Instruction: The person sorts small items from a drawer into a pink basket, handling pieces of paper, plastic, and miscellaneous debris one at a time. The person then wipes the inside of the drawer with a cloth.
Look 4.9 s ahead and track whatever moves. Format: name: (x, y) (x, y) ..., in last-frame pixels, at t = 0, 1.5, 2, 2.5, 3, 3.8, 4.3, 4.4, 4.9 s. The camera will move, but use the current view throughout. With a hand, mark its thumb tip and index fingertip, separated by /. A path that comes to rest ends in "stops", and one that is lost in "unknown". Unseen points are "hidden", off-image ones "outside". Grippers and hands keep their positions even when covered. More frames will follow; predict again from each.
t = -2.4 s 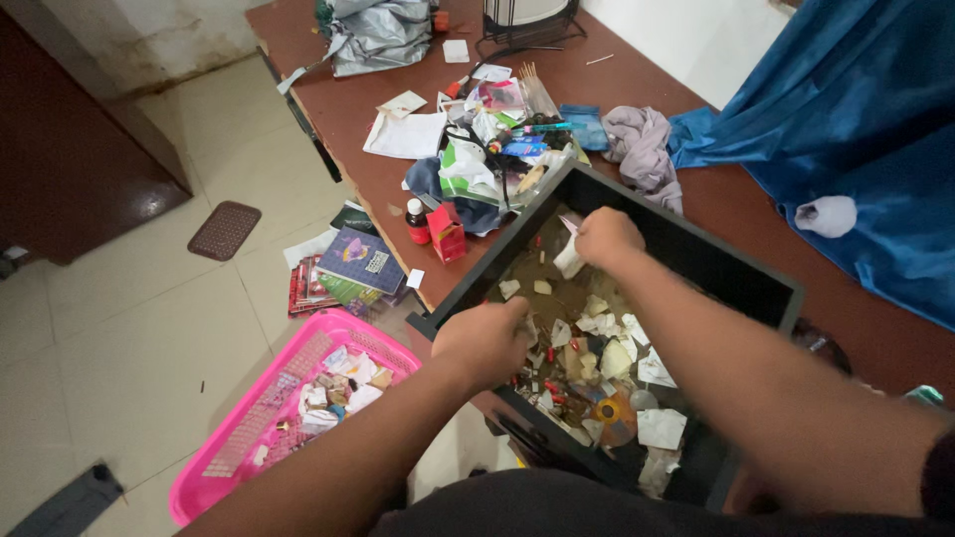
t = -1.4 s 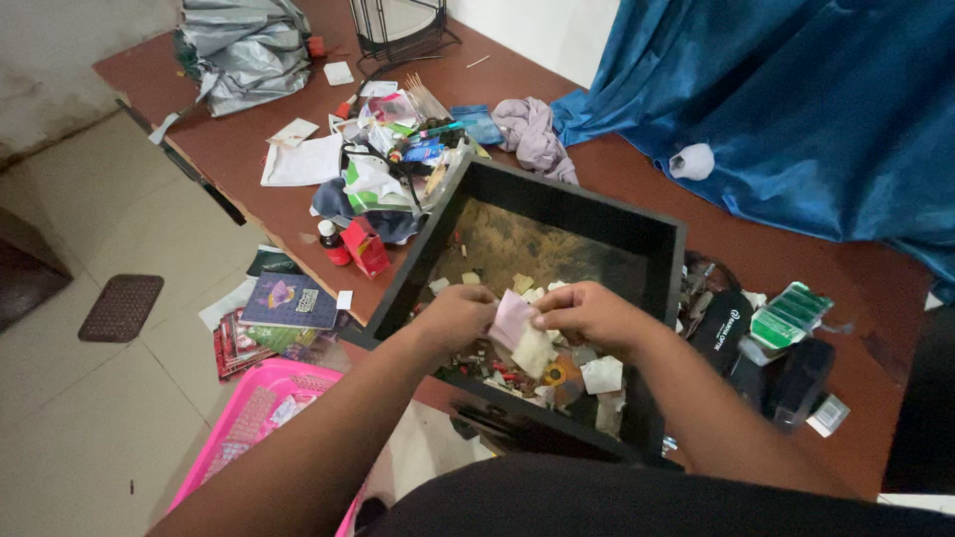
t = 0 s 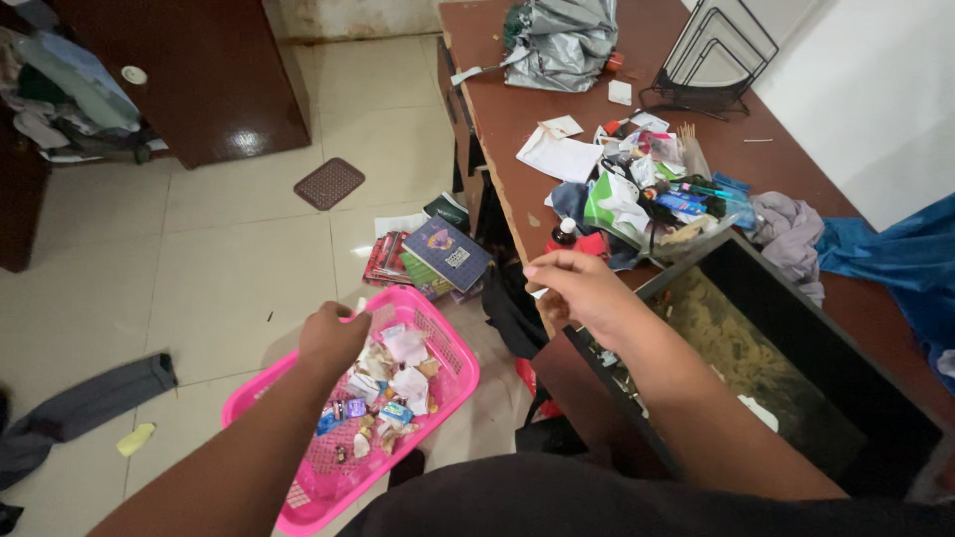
bunch of beige paper scraps: hidden (700, 422) (778, 439) (778, 420) (676, 336) hidden hidden hidden hidden
crumpled tan paper scrap: hidden hidden hidden hidden hidden hidden (692, 414) (692, 414) (714, 412)
left hand: (365, 315)/(345, 316) (692, 373)/(682, 367) (778, 406)/(761, 405) (756, 397)/(754, 405) (650, 309)/(653, 314) (416, 303)/(404, 316) (676, 310)/(671, 294) (699, 327)/(679, 327) (737, 432)/(749, 387)
right hand: (531, 271)/(528, 275) (698, 432)/(719, 426) (774, 441)/(779, 426) (805, 418)/(788, 415) (768, 361)/(750, 356) (578, 290)/(567, 291) (719, 411)/(721, 410) (707, 431)/(718, 432) (735, 436)/(736, 446)

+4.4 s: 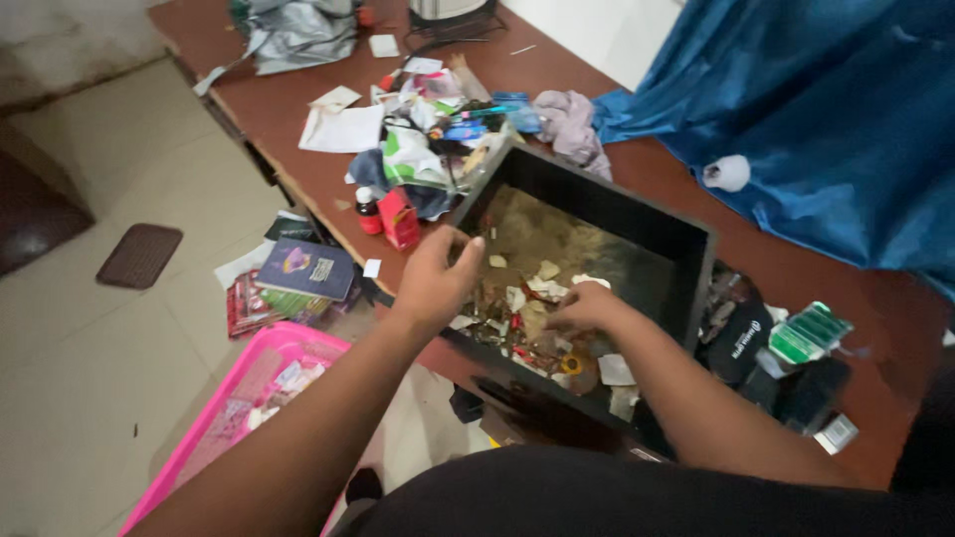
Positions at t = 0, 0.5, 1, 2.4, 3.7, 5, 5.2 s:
crumpled tan paper scrap: (534, 318) (545, 309) (555, 305) hidden hidden hidden hidden
dark pointed metal tool: hidden hidden hidden hidden hidden (558, 315) (617, 253)
left hand: (477, 245)/(467, 252) (541, 321)/(541, 278) (557, 321)/(553, 307) (270, 372)/(271, 395) (448, 261)/(435, 262) (450, 269)/(439, 272) (450, 269)/(439, 272)
right hand: (549, 327)/(562, 323) (561, 322)/(565, 330) (579, 297)/(588, 294) (368, 254)/(361, 251) (531, 374)/(505, 347) (570, 341)/(564, 333) (619, 287)/(617, 277)

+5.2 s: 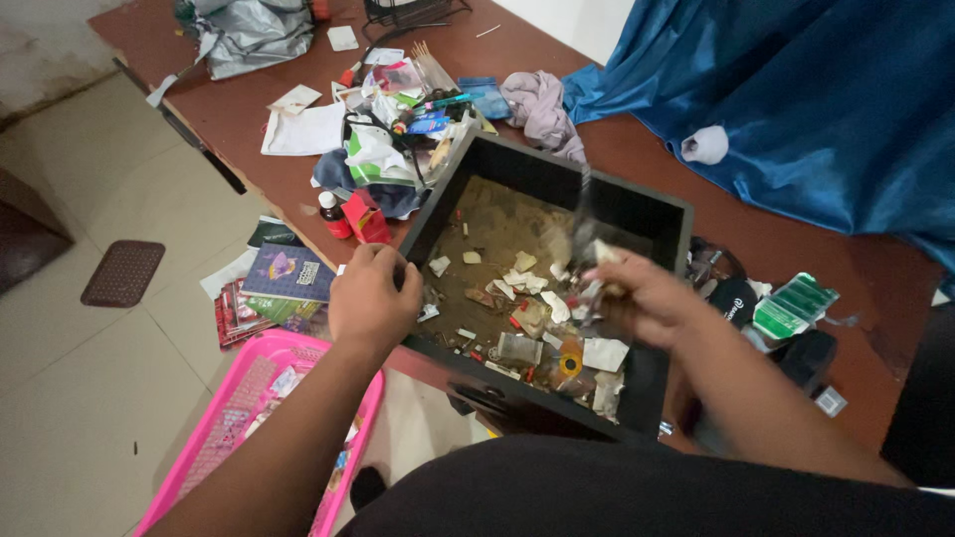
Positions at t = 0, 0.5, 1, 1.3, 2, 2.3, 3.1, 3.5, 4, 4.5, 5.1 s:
dark pointed metal tool: (583, 239) (619, 213) (528, 278) (521, 277) (595, 297) (733, 355) hidden hidden hidden hidden hidden
left hand: (411, 270)/(401, 274) (414, 273)/(404, 275) (524, 281)/(513, 280) (519, 279)/(507, 288) (581, 284)/(576, 298) (559, 304)/(550, 312) (480, 278)/(472, 288) (496, 271)/(498, 284) (491, 286)/(491, 290) (491, 296)/(486, 276) (400, 272)/(372, 264)
right hand: (587, 274)/(586, 262) (618, 242)/(616, 241) (548, 316)/(539, 305) (535, 312)/(533, 292) (610, 315)/(601, 319) (735, 340)/(724, 342) (519, 372)/(524, 350) (530, 317)/(532, 314) (529, 344)/(522, 321) (544, 332)/(551, 308) (518, 352)/(511, 340)

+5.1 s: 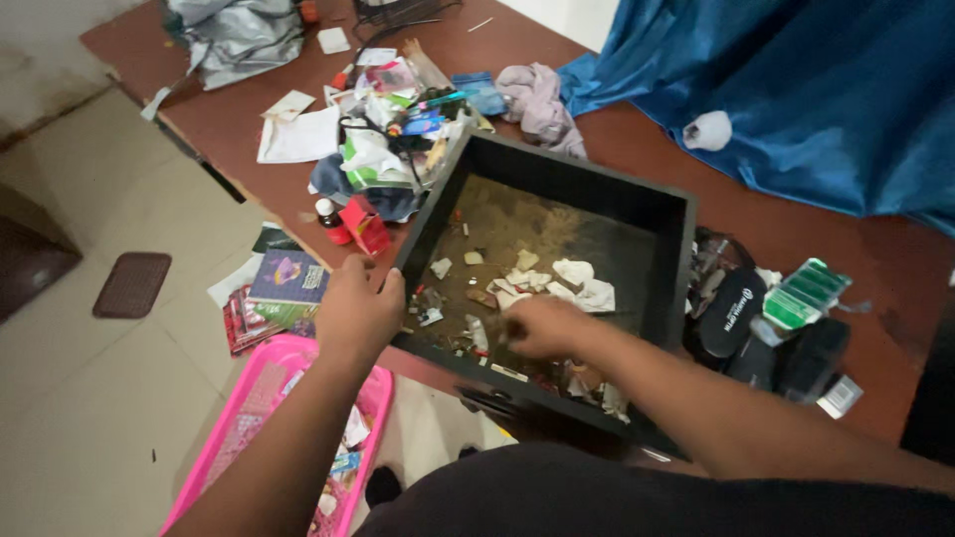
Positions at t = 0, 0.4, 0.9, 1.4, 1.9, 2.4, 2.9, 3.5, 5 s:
black wooden drawer: (540, 286) (545, 278) (525, 269) (530, 273) stops
left hand: (393, 271)/(366, 264) (387, 307)/(368, 311) (363, 304)/(342, 307) (368, 305)/(349, 311) (366, 304)/(346, 309) (369, 304)/(351, 312) stops
right hand: (517, 348)/(510, 335) (465, 370)/(452, 342) (433, 324)/(422, 298) (434, 297)/(435, 282) (455, 376)/(432, 354) (500, 303)/(493, 291) (437, 352)/(420, 336) (495, 309)/(487, 295) (559, 379)/(569, 353)

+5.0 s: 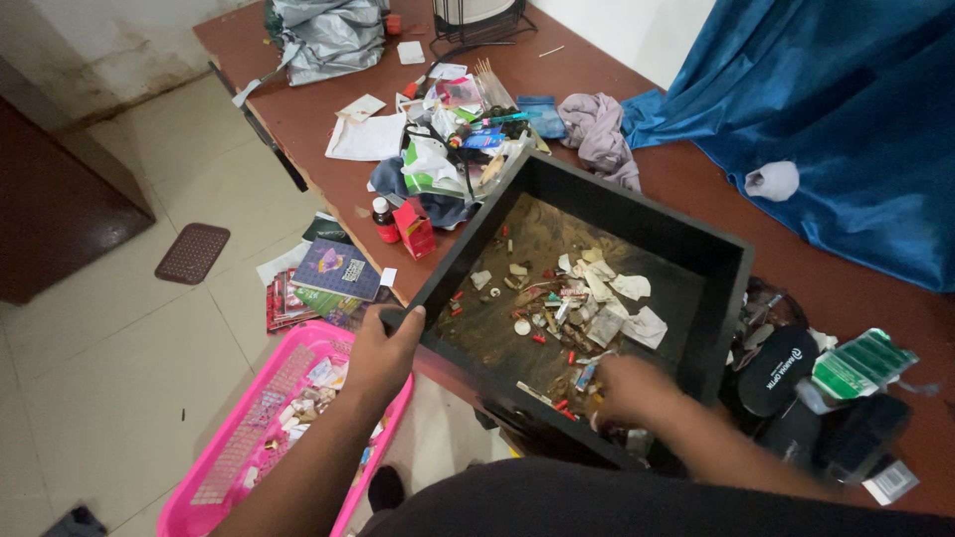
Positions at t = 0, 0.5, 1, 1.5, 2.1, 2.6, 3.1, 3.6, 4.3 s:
small clear plastic packet: (604, 327) (604, 327) (604, 327) (604, 327) hidden hidden (577, 308) (537, 349) hidden
left hand: (418, 313)/(400, 319) (416, 312)/(400, 318) (419, 312)/(388, 297) (481, 319)/(472, 293) (473, 319)/(465, 306) (471, 317)/(463, 307) (520, 319)/(503, 314) (533, 345)/(529, 338) (527, 338)/(520, 331)
right hand: (593, 416)/(606, 390) (573, 321)/(573, 301) (604, 309)/(602, 305) (729, 250)/(729, 244) (603, 323)/(615, 302) (622, 309)/(630, 298) (573, 316)/(578, 292) (565, 339)/(568, 324) (556, 340)/(555, 315)

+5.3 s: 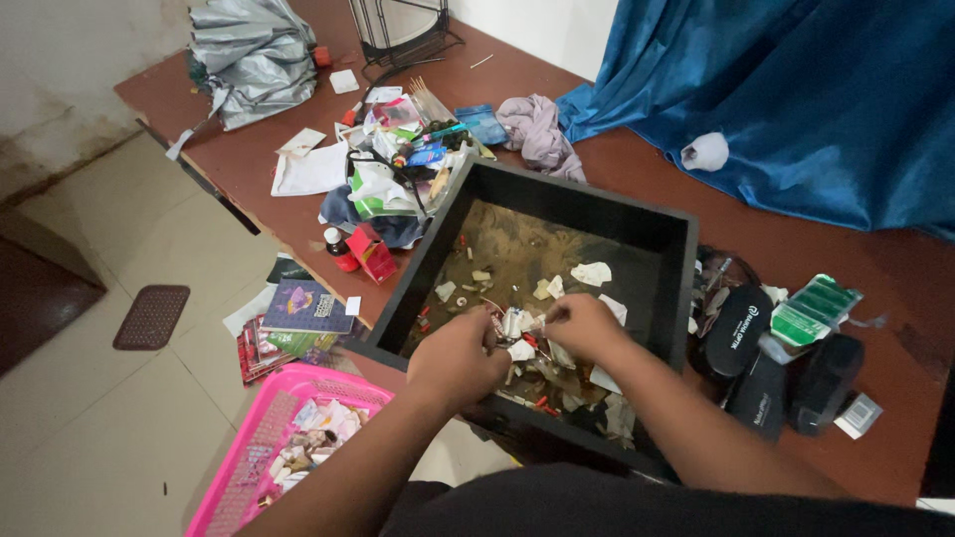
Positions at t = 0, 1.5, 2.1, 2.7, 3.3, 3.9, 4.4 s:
small black stick-shaped item: hidden hidden hidden hidden (599, 333) (558, 315) (578, 307)
left hand: (501, 356)/(487, 342) (466, 299)/(472, 306) (467, 303)/(473, 308) (480, 305)/(483, 309) (512, 301)/(538, 322) (528, 308)/(539, 308) (546, 309)/(552, 320)
right hand: (544, 333)/(551, 323) (580, 425)/(579, 409) (574, 367)/(588, 371) (551, 412)/(552, 399) (597, 311)/(584, 319) (564, 334)/(562, 317) (588, 327)/(584, 315)

